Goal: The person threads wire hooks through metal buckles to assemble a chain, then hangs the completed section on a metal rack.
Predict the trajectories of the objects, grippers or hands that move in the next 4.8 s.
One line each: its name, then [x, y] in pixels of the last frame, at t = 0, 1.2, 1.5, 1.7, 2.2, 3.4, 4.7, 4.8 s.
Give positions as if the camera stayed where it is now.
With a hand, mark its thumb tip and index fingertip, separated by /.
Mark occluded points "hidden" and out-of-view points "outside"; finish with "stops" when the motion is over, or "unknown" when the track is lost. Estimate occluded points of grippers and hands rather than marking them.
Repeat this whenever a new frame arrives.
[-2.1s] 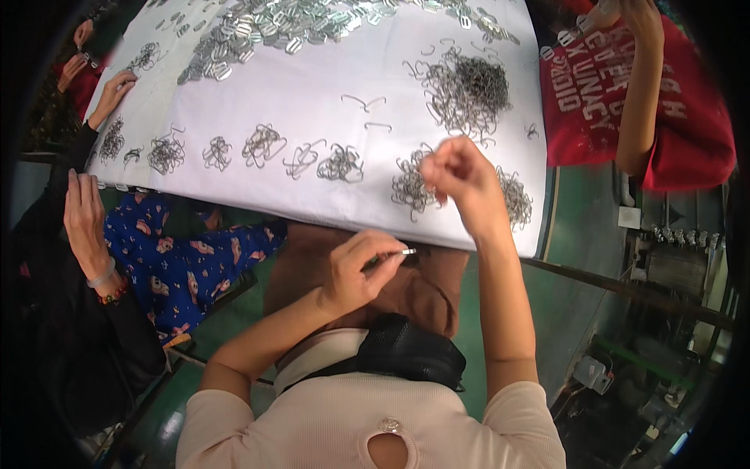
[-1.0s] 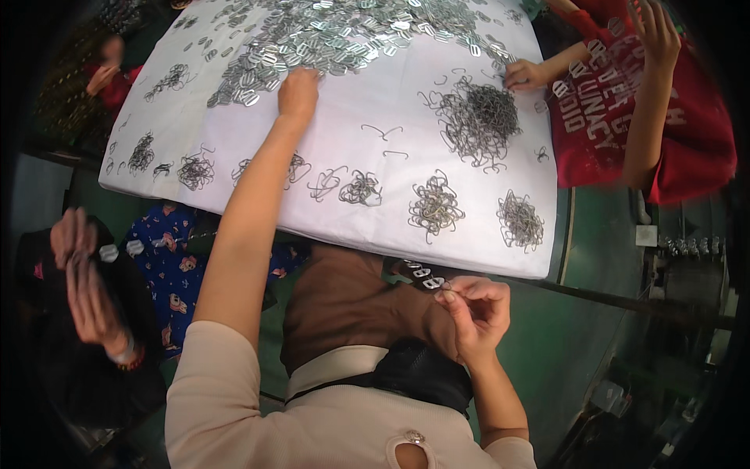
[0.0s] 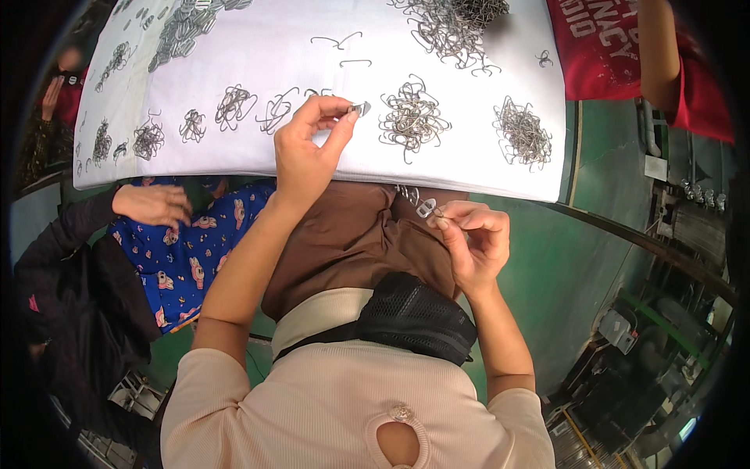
chain of metal buckles and hooks: [415, 199] [384, 222] [386, 222] [381, 215] [394, 216] [396, 204] stops
flat metal buckle: [360, 109] [410, 216] [410, 216] [404, 210] [419, 210] [414, 214] hidden hidden
bent wire hook: [350, 35] [350, 35] [347, 39] [360, 44] [429, 221] [426, 222] hidden hidden
left hand: [351, 117]/[348, 107] [397, 220]/[395, 214] [397, 221]/[394, 213] [396, 215]/[392, 207] [407, 216]/[404, 209] [266, 10]/outside [413, 206]/[411, 194] [412, 207]/[410, 195]
right hand: [441, 223]/[464, 222] [415, 107]/[416, 102] [358, 38]/[358, 34] [370, 52]/[370, 47] [443, 217]/[463, 198] [432, 228]/[457, 225] [502, 105]/[502, 104] [505, 85]/[507, 81]

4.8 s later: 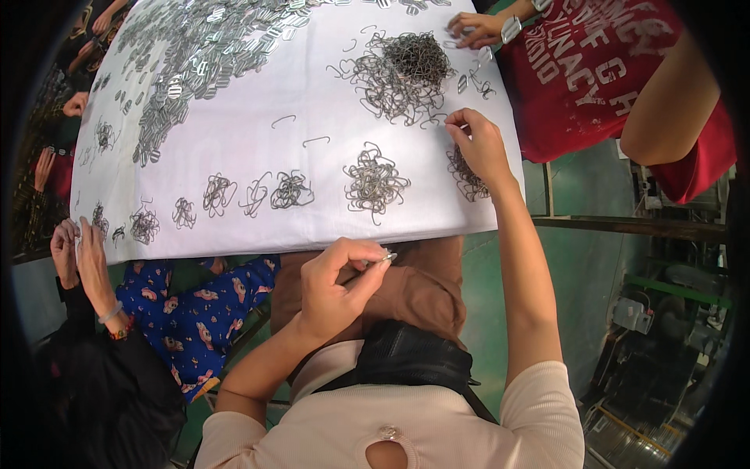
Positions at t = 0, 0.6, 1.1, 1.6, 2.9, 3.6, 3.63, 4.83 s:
chain of metal buckles and hooks: [370, 263] [365, 269] [365, 272] [367, 265] [383, 265] [383, 270] [384, 270] [340, 255]
flat metal buckle: [388, 257] [383, 264] [386, 264] [390, 272] hidden hidden hidden hidden
bent wire hook: hidden [420, 123] [411, 259] [412, 272] [393, 263] hidden hidden hidden
flat metal buckle: hidden hidden hidden hidden [379, 251] [384, 266] [384, 267] hidden
left hand: [382, 265]/[377, 255] [377, 270]/[373, 262] [378, 269]/[374, 261] [279, 147]/[273, 134] [372, 249]/[377, 234] [373, 271]/[384, 252] [373, 271]/[383, 253] [379, 286]/[386, 273]
right hand: [452, 127]/[453, 122] [427, 130]/[429, 123] [416, 257]/[430, 237] [415, 279]/[440, 273] [398, 270]/[414, 264] [389, 273]/[400, 262] [388, 275]/[399, 263] [356, 49]/[361, 45]

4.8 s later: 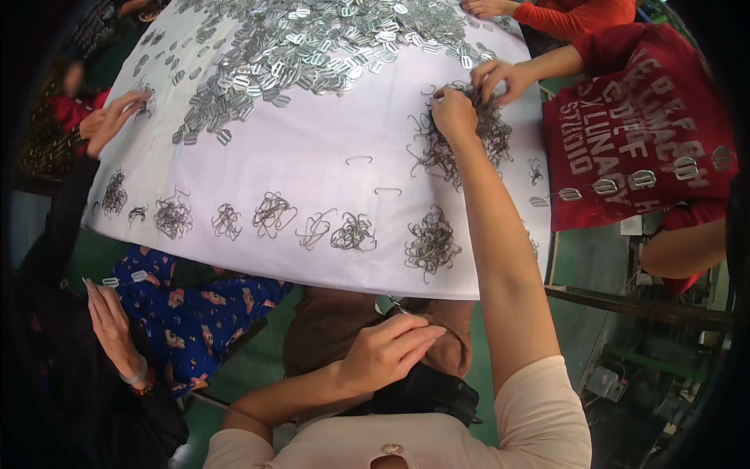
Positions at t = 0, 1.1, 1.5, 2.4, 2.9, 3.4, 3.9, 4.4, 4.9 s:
chain of metal buckles and hooks: [396, 306] [400, 307] [401, 309] [427, 334] [425, 330] [428, 341] [444, 336] [443, 328] [446, 324]
flat metal buckle: hidden hidden hidden [438, 332] [429, 326] [442, 333] [466, 343] [456, 333] hidden
bent wire hook: hidden hidden hidden [469, 179] [469, 312] [456, 331] [482, 344] [469, 333] [456, 322]
flat metal buckle: hidden hidden hidden hidden hidden hidden hidden [287, 110] [456, 313]
left hand: [425, 339]/[439, 330] [427, 341]/[441, 332] [428, 341]/[440, 332] [426, 333]/[446, 327] [420, 330]/[432, 318] [433, 340]/[435, 329] [292, 104]/[276, 92] [291, 122]/[287, 111] [451, 316]/[450, 306]
right hand: [433, 102]/[436, 98] [448, 166]/[446, 156] [442, 163]/[444, 159] [470, 175]/[471, 174] [471, 319]/[468, 314] [457, 340]/[462, 336] [478, 351]/[486, 349] [466, 341]/[475, 337] [452, 332]/[461, 326]

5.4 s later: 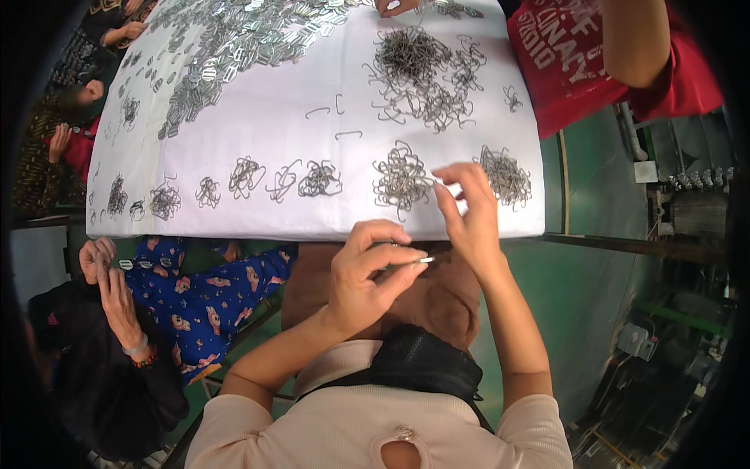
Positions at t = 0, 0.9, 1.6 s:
chain of metal buckles and hooks: [401, 264] [403, 276] [403, 279]
right hand: [439, 188]/[441, 174] [398, 92]/[399, 87] [429, 84]/[428, 81]

